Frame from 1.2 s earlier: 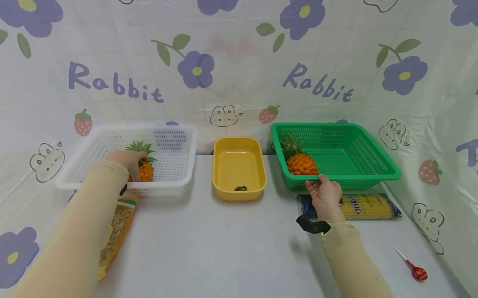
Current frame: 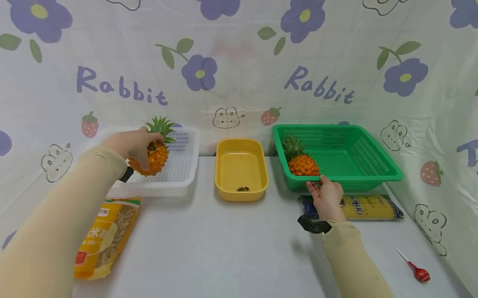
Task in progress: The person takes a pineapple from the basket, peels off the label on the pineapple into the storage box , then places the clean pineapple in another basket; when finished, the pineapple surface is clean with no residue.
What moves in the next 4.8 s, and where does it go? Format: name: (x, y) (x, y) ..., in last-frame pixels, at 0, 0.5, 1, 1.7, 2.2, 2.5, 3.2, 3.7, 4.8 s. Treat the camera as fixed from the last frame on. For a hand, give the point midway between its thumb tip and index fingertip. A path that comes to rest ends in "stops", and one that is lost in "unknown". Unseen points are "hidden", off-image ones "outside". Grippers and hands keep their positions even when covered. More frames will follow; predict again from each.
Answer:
small pineapple with green crown: (152, 155) (173, 152) (199, 164) (223, 200) (230, 230) (231, 238) stops
round black and gold label sticker: (152, 147) (169, 146) (192, 158) (216, 196) (222, 225) (221, 236) stops
left hand: (168, 156) (185, 154) (209, 169) (228, 202) (230, 226) (231, 232) (231, 231) stops

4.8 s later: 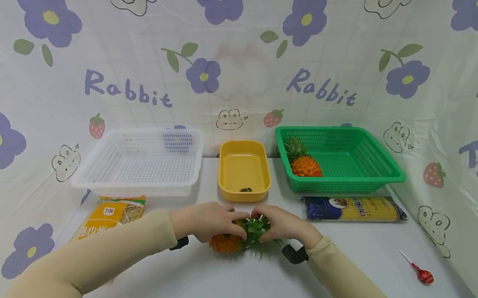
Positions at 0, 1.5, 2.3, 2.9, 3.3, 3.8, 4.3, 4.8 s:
round black and gold label sticker: (226, 237) (228, 225) (227, 227) (224, 229) (234, 175) (246, 168) (250, 176) (246, 180)
left hand: (233, 228) (229, 220) stops
right hand: (257, 222) (238, 205) (234, 210) (231, 213) (246, 171) (252, 160) (255, 166) (255, 171)

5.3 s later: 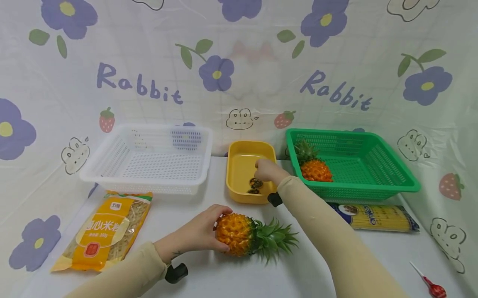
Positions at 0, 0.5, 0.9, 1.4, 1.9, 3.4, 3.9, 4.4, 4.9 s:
small pineapple with green crown: (242, 235) (242, 235) (235, 234) (231, 232) (232, 233) (260, 255) (270, 256) (268, 257) (266, 257)
left hand: (237, 222) (237, 222) (236, 221) (235, 220) (206, 193) (178, 178) stops
right hand: (259, 169) (238, 179) (236, 214) (233, 224) (234, 226) (263, 248) (276, 250) (261, 245) (259, 250)

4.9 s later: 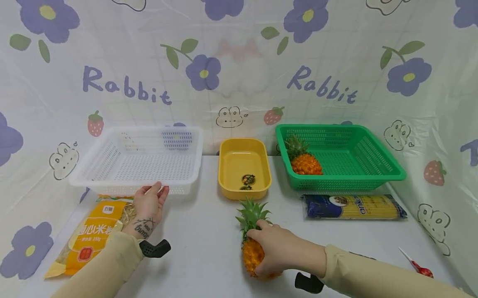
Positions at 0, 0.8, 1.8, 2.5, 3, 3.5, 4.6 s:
small pineapple with green crown: (259, 252) (262, 255) (288, 163) (326, 136) (335, 144) (333, 152) (331, 161)
right hand: (252, 245) (254, 249) (284, 164) (316, 139) (324, 144) (323, 151) (321, 153)

